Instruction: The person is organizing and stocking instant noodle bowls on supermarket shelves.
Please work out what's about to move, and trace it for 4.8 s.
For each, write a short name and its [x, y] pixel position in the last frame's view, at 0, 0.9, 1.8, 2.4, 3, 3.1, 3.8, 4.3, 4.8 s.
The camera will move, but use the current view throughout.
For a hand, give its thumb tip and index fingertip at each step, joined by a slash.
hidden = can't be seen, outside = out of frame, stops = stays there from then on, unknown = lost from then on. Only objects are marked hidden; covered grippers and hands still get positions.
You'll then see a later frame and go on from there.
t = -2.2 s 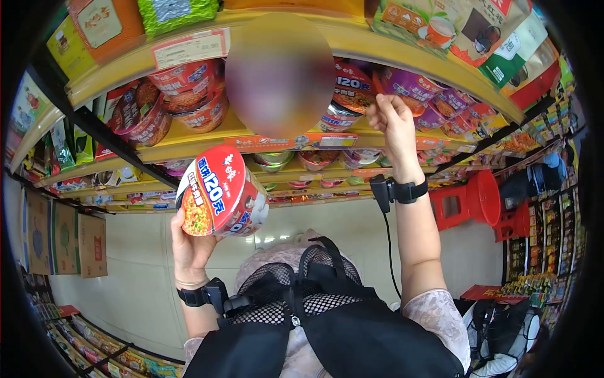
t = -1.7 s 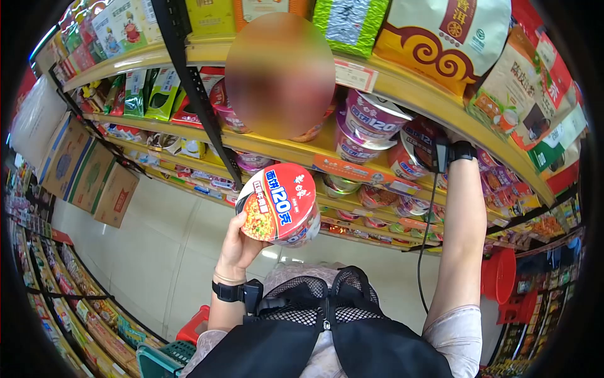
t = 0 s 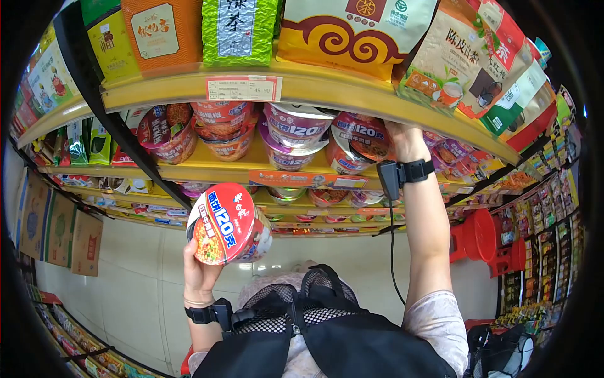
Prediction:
red instant noodle bowl: [228, 225] [232, 217] [230, 219] [232, 221] [217, 223] [209, 227] [154, 267] [150, 269] [150, 272]
purple instant noodle bowl: hidden hidden hidden [369, 129] [379, 175] [359, 189] [154, 183] [139, 152] [145, 145]
left hand: [190, 235]/[213, 217] [189, 229]/[211, 212] [187, 223]/[210, 208] [189, 228]/[211, 210] [177, 233]/[199, 214] [173, 237]/[195, 217] [132, 283]/[147, 261] [130, 287]/[143, 264] [130, 289]/[142, 266]

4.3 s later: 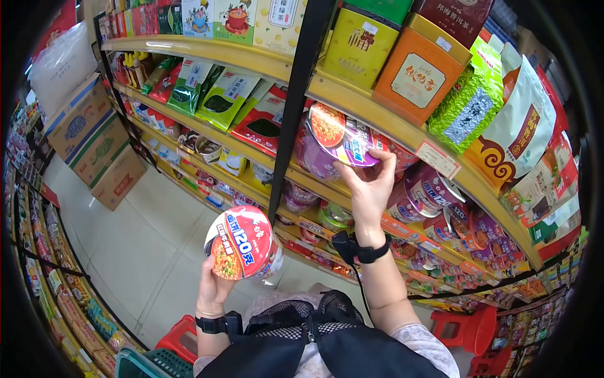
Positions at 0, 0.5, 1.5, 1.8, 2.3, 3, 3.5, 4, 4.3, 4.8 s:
red instant noodle bowl: [243, 244] [240, 247] [247, 250] [246, 248] [297, 240] [353, 252] [483, 242] [477, 219] [468, 207] [461, 200]
purple instant noodle bowl: [335, 142] [332, 138] [336, 122] [333, 117] [349, 120] stops
left hand: [211, 252]/[230, 236] [208, 254]/[228, 237] [209, 256]/[227, 242] [207, 252]/[225, 238] [263, 236]/[279, 225] [331, 254]/[335, 238] [463, 250]/[452, 224] [463, 230]/[459, 196] [450, 212]/[448, 187] [445, 205]/[439, 185]
right hand: [339, 162]/[369, 152] [327, 153]/[374, 132] [327, 118]/[368, 115] [330, 135]/[364, 119] [429, 183]/[463, 189] [420, 227]/[439, 201] [468, 267]/[486, 234] [473, 230]/[487, 206] [468, 217]/[480, 202] [462, 211]/[473, 199]

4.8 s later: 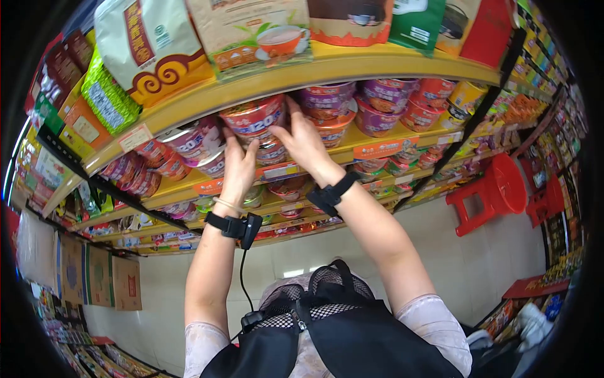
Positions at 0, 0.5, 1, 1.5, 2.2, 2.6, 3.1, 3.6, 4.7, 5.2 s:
purple instant noodle bowl: [327, 100] [327, 100] [310, 86] [345, 122] [389, 176] [377, 175] [358, 145] [339, 121] [329, 103] [369, 168]
left hand: [253, 137]/[232, 126] [285, 149]/[264, 114] [311, 107]/[289, 79] [304, 130]/[315, 119] [372, 185]/[355, 163] [358, 186]/[340, 169] [341, 165]/[315, 142] [341, 164]/[301, 129] [324, 137]/[297, 106] [357, 201]/[336, 156]
right hand: [273, 126]/[290, 96] [326, 104]/[356, 85] [306, 106]/[341, 72] [334, 169]/[385, 134] [366, 213]/[407, 190] [360, 213]/[401, 187] [347, 185]/[377, 155] [339, 155]/[371, 116] [324, 123]/[357, 90] [359, 196]/[379, 170]

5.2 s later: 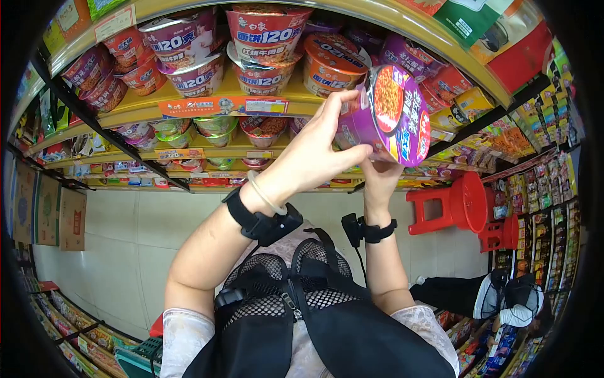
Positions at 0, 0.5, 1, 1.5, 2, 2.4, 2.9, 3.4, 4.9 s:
purple instant noodle bowl: [384, 118] [358, 164] [375, 167] [384, 107] [386, 50] [371, 39] [369, 41] [358, 42] [362, 46]
left hand: [369, 146]/[357, 89] [338, 200]/[329, 141] [346, 206]/[340, 141] [348, 160]/[330, 92] [344, 98]/[317, 46] [322, 71]/[303, 34] [341, 64]/[309, 35] [333, 67]/[302, 36] [309, 122]/[313, 91]
right hand: [356, 149]/[386, 128] [336, 192]/[374, 166] [347, 197]/[396, 172] [352, 154]/[404, 126] [343, 98]/[389, 67] [347, 61]/[388, 44] [357, 66]/[382, 49] [368, 91]/[378, 71] [371, 156]/[376, 133]

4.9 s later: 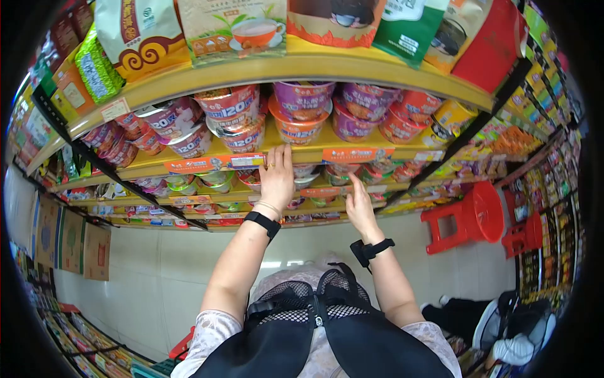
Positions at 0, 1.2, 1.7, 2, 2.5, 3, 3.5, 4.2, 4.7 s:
red instant noodle bowl: [229, 107] [229, 107] [229, 107] [229, 107] [229, 107] [237, 111] [246, 106] [209, 206] [167, 247]
left hand: [288, 171]/[287, 144] [296, 221]/[277, 199] [274, 200]/[263, 181] [274, 198]/[264, 180] [250, 185]/[248, 176] [263, 130]/[199, 112] [267, 119]/[202, 104] [236, 245]/[205, 210] [203, 267]/[176, 252]
right hand: [351, 194]/[353, 172] [393, 236]/[388, 229] [383, 241]/[380, 232] [372, 244]/[369, 234] [353, 241]/[349, 232] [354, 242]/[351, 233] [355, 256]/[354, 246] [295, 220]/[292, 209] [264, 120]/[263, 130]

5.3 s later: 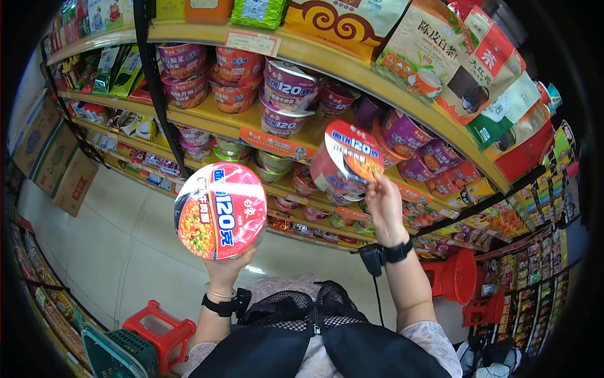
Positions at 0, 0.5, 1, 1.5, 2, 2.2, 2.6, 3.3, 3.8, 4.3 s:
red instant noodle bowl: [222, 212] [213, 225] [198, 248] [209, 259] [208, 263] [209, 264] [211, 263] [213, 266] [199, 281] [226, 231]
red instant noodle bowl: [346, 163] [328, 235] [327, 224] [330, 192] [318, 178] stops
red instant noodle bowl: [337, 98] [337, 98] [337, 98] [337, 98] [337, 98] [337, 98] [337, 98] [339, 99] [344, 109] [349, 128]
left hand: [254, 248]/[227, 222] [246, 258]/[222, 238] [237, 276]/[208, 258] [249, 283]/[218, 267] [251, 286]/[223, 272] [251, 286]/[223, 273] [253, 285]/[225, 273] [256, 283]/[228, 273] [243, 295]/[208, 285] [267, 262]/[236, 243]
right hand: [380, 170]/[375, 175] [353, 236]/[353, 242] [354, 228]/[353, 233] [350, 196]/[347, 198] [346, 176]/[342, 179] [345, 173]/[341, 175] [342, 167]/[339, 169] [356, 97]/[350, 102] [359, 98]/[359, 101] [368, 134]/[364, 143]

